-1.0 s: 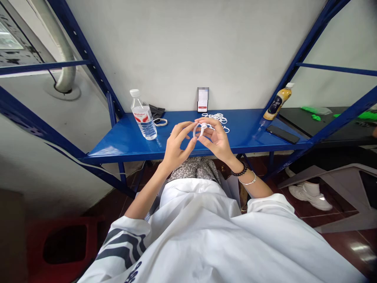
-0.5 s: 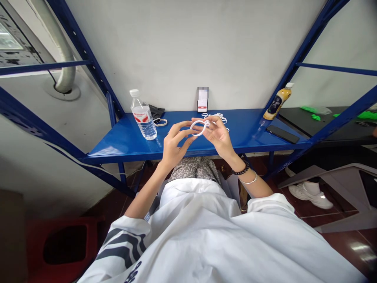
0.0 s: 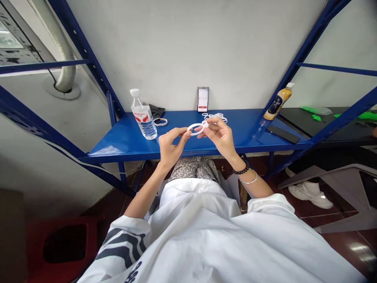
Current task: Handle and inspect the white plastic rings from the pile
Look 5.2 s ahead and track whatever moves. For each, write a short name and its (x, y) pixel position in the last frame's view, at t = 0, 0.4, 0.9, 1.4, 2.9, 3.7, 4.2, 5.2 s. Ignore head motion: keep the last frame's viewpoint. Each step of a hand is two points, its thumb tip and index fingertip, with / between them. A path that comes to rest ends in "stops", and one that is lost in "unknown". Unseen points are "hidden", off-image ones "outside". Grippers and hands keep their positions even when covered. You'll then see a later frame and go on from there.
left hand: (191, 132)/(192, 131) (190, 129)/(192, 131) (199, 140)/(193, 116) (200, 141)/(195, 121) (200, 142)/(196, 126) (198, 140)/(196, 122) stops
right hand: (204, 130)/(204, 125) (204, 131)/(201, 123) (204, 129)/(204, 126) (204, 130)/(205, 129) (206, 130)/(210, 135) (206, 131)/(203, 129) stops

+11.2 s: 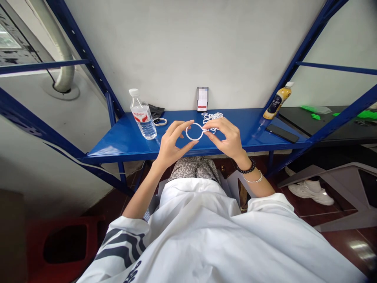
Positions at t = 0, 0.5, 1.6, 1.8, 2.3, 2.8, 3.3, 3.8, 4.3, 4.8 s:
white plastic ring with a small knotted loop: (194, 131) (198, 136) (203, 130) (203, 130) (203, 132) (201, 133) (200, 133) (200, 137) (200, 134) (202, 133)
left hand: (197, 139)/(196, 122) (201, 143)/(200, 130) (193, 135)/(195, 130) (193, 134)/(194, 132) (192, 136)/(194, 136) (192, 136)/(194, 137) (194, 136)/(195, 136) (195, 137)/(196, 139) (203, 142)/(199, 136) (201, 142)/(201, 141)
right hand: (204, 131)/(202, 131) (199, 139)/(196, 136) (200, 136)/(196, 120) (199, 137)/(195, 121) (199, 139)/(195, 125) (198, 138)/(193, 129) (198, 136)/(194, 134) (199, 138)/(195, 138) (205, 134)/(206, 133) (209, 130)/(210, 129)

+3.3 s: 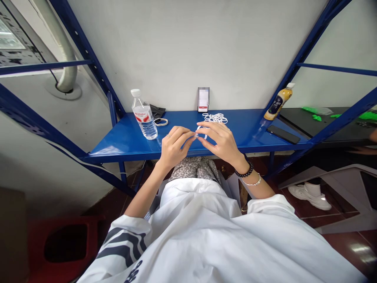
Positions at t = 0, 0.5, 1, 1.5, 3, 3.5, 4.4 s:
left hand: (196, 136)/(196, 137) (196, 137)/(198, 139) (205, 143)/(200, 136) (203, 143)/(202, 142) (199, 142)/(195, 122) stops
right hand: (199, 137)/(195, 134) (200, 139)/(196, 138) (206, 134)/(207, 133) (210, 130)/(211, 130) (204, 132)/(202, 130) stops

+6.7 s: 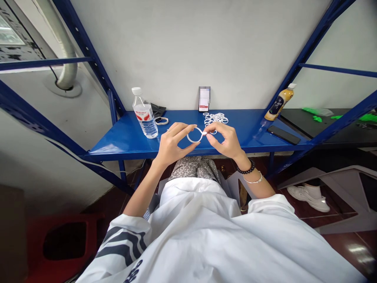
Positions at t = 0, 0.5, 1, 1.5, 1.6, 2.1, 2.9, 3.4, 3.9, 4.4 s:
white plastic ring with a small knotted loop: (195, 135) (197, 136) (196, 136) (197, 136) (197, 136) (199, 135) (199, 135) (200, 135) (202, 135) (203, 135)
left hand: (198, 140)/(199, 127) (201, 143)/(200, 127) (199, 146)/(200, 125) (199, 146)/(201, 125) (199, 146)/(202, 126) (200, 146)/(201, 125) (191, 135)/(193, 134) (190, 134)/(193, 135) (192, 136)/(194, 137) (193, 135)/(196, 136)
right hand: (208, 134)/(205, 137) (204, 140)/(198, 140) (197, 148)/(195, 125) (197, 147)/(201, 121) (197, 147)/(205, 121) (199, 145)/(208, 129) (201, 142)/(202, 133) (197, 146)/(196, 121) (195, 150)/(194, 124) (195, 147)/(195, 128)

